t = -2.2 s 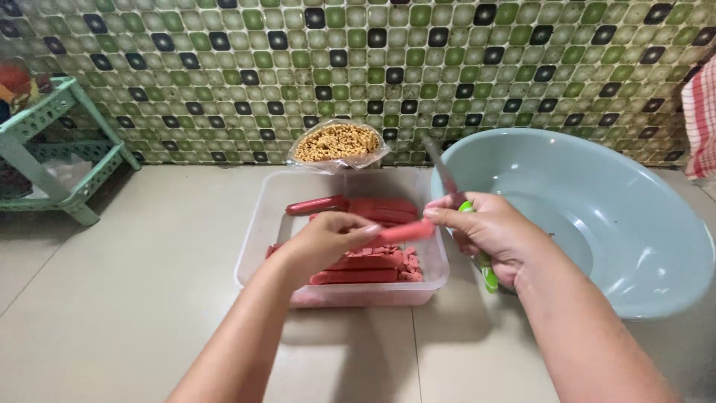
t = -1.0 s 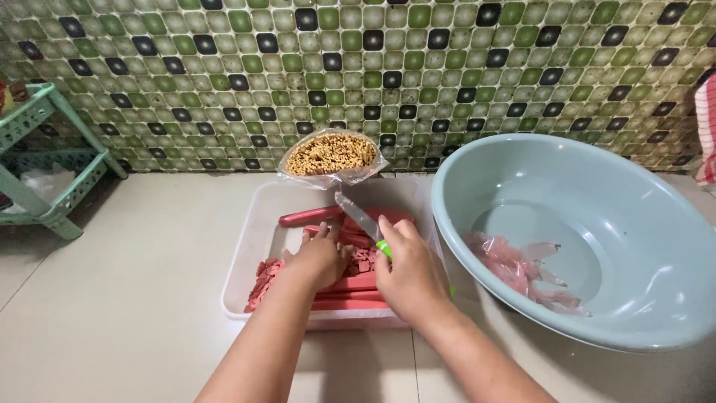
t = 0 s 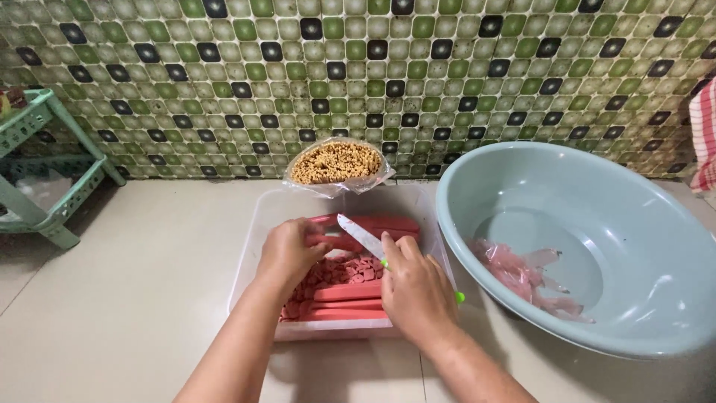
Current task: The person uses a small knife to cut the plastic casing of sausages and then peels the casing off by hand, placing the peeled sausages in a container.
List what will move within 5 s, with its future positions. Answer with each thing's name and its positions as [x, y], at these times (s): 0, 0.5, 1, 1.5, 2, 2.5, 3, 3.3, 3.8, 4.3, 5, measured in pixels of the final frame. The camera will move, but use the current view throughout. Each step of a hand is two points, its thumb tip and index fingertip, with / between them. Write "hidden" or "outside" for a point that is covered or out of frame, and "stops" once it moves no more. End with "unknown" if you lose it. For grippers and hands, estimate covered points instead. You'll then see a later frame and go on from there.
small knife with green handle: [384, 260] [382, 239] [388, 250] [388, 255] [390, 255] [384, 242] [393, 245] [395, 260] [399, 262] [388, 236] [395, 254]
pink sausage: [336, 242] [321, 241] [326, 242] [323, 241] [324, 248] [334, 235] [331, 232] [333, 239] [337, 240] [358, 243] [360, 254]
left hand: [326, 246]/[321, 237] [311, 214]/[323, 203] [323, 222]/[337, 214] [324, 219]/[337, 208] [322, 216]/[348, 216] [343, 222]/[358, 233] [333, 215]/[337, 213] [334, 224]/[343, 221] [337, 225]/[348, 223] [370, 239]/[375, 241] [372, 235]/[382, 237]
right hand: [392, 272]/[385, 233] [387, 259]/[370, 222] [389, 263]/[373, 238] [393, 268]/[377, 243] [392, 266]/[378, 241] [387, 252]/[373, 225] [395, 251]/[381, 226] [398, 273]/[383, 247] [399, 273]/[382, 246] [386, 242]/[369, 218] [394, 247]/[375, 246]

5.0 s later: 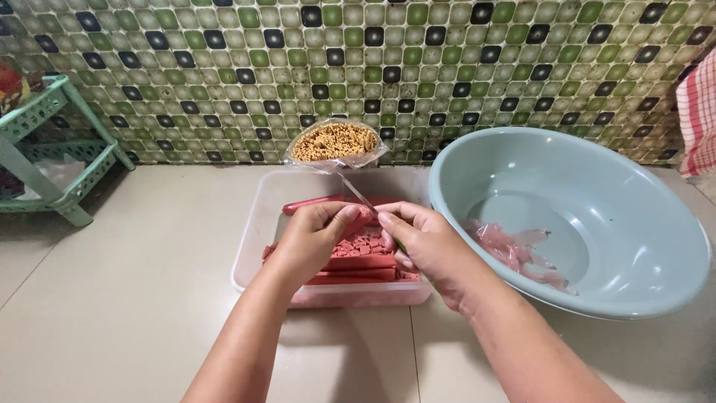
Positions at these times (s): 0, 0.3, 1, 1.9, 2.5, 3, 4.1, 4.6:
small knife with green handle: [383, 223] [386, 232] [387, 232] [386, 227] [393, 233] [442, 212] [562, 192] [531, 228]
pink sausage: [351, 224] [350, 223] [352, 223] [352, 211] [343, 205] [304, 207] [369, 209] [410, 231]
strip of translucent pink casing: hidden hidden hidden hidden hidden [385, 192] [535, 189] [513, 240]
left hand: [362, 207]/[373, 210] [360, 204]/[373, 208] [361, 201]/[374, 210] [359, 210]/[358, 202] [356, 194]/[356, 187] [267, 196]/[263, 205] [336, 189]/[332, 191] [390, 197]/[388, 192]
right hand: [381, 215]/[365, 216] [378, 217]/[364, 212] [379, 215]/[363, 207] [379, 209]/[370, 199] [390, 215]/[382, 208] [436, 193]/[432, 183] [553, 174]/[537, 163] [528, 218]/[534, 231]

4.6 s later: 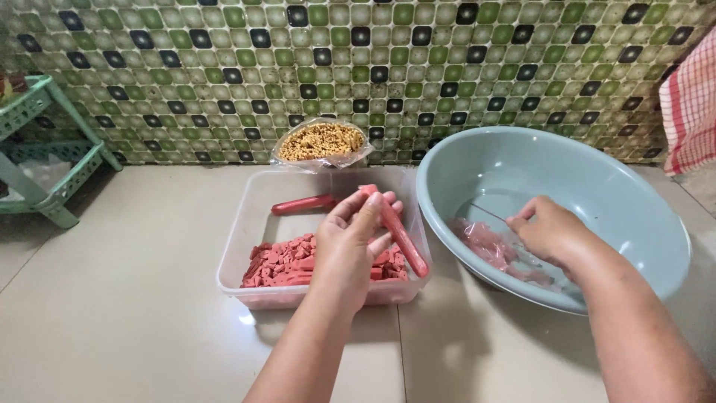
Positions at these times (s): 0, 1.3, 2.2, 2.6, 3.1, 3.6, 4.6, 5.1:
small knife with green handle: [517, 226] [419, 205] [404, 205] [387, 211] [400, 227] [436, 216] [538, 196] [523, 188]
pink sausage: [396, 229] [382, 209] [380, 237] [379, 243] [381, 236] [350, 209] [353, 214] [369, 213]
wide piece of translucent pink casing: hidden hidden hidden hidden hidden [390, 202] [515, 215] [505, 244]
left hand: [376, 196]/[375, 191] [390, 201]/[392, 185] [386, 194]/[385, 194] [370, 208]/[371, 206] [365, 211]/[364, 206] [306, 197]/[308, 197] [303, 209]/[303, 213] [324, 201]/[326, 204]
right hand: [514, 217]/[520, 230] [408, 188]/[383, 184] [399, 202]/[377, 192] [389, 211]/[373, 200] [394, 212]/[390, 199] [434, 201]/[423, 199] [537, 185]/[525, 183] [500, 179]/[510, 188]

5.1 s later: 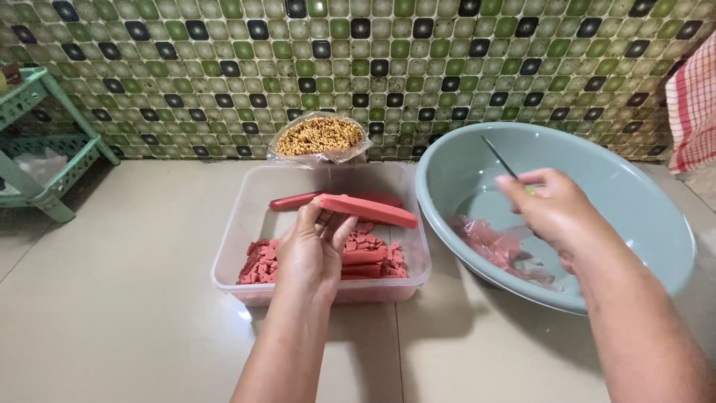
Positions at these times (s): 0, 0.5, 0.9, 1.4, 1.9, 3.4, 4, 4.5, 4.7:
small knife with green handle: [522, 186] [420, 197] [456, 170] [433, 189] [431, 209] [521, 200] [511, 195] [374, 234] [377, 239]
pink sausage: [366, 210] [377, 200] [419, 175] [402, 202] [384, 203] [363, 257] [364, 272] [345, 274] [345, 274]
strip of translucent pink casing: hidden hidden [392, 200] [388, 216] hidden [509, 235] hidden hidden hidden
left hand: [320, 198]/[322, 201] [344, 190]/[355, 191] [375, 214]/[378, 220] [381, 160]/[384, 184] [392, 170]/[389, 184] [376, 268]/[369, 256] [366, 265]/[375, 263] [328, 229]/[329, 221] [326, 243]/[328, 239]
right hand: [499, 176]/[510, 185] [387, 218]/[387, 207] [408, 166]/[414, 166] [382, 198]/[393, 199] [404, 187]/[398, 204] [509, 219]/[513, 208] [487, 202]/[502, 210] [370, 241]/[370, 214] [372, 246]/[375, 216]

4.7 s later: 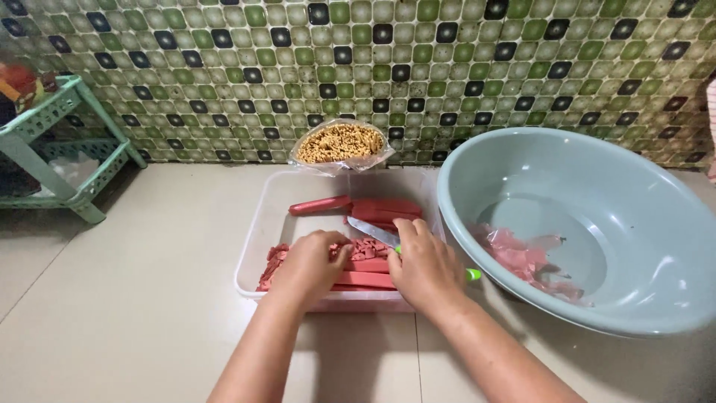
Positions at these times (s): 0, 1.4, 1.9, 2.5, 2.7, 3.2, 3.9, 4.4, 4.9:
pink sausage: [320, 205] [320, 205] [327, 204] [326, 212] [328, 213] [306, 233] [326, 243] [332, 234] [330, 245]
left hand: [348, 249]/[349, 245] [355, 248]/[355, 252] [318, 217]/[318, 210] [307, 233]/[315, 228] [305, 235]/[321, 234] [290, 194]/[305, 189] [335, 210]/[348, 210] [338, 212]/[350, 228] [345, 210]/[351, 208]

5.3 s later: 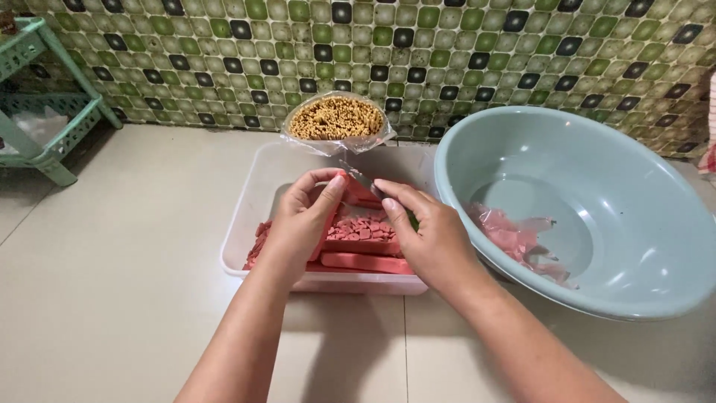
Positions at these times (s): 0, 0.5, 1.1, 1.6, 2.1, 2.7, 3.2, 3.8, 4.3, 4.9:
small knife with green handle: [394, 206] [395, 201] [387, 196] [386, 193] [381, 196] [383, 188] [404, 199] [401, 201] stops
pink sausage: [328, 215] [320, 189] [315, 187] [316, 188] [319, 187] [335, 203] [325, 188] stops
left hand: [342, 179]/[348, 174] [330, 160]/[337, 152] [327, 157]/[338, 151] [325, 158]/[339, 155] [327, 162]/[337, 160] [352, 187]/[360, 186] [339, 177]/[343, 168] [345, 181]/[347, 174] [345, 181]/[349, 175] [342, 180]/[347, 181]
right hand: [388, 195]/[371, 178] [394, 200]/[376, 183] [386, 194]/[370, 180] [385, 193]/[368, 180] [378, 190]/[364, 176] [383, 183]/[369, 166] [403, 198]/[386, 184] [394, 200]/[380, 188] [393, 196]/[379, 186] [389, 199]/[375, 190]

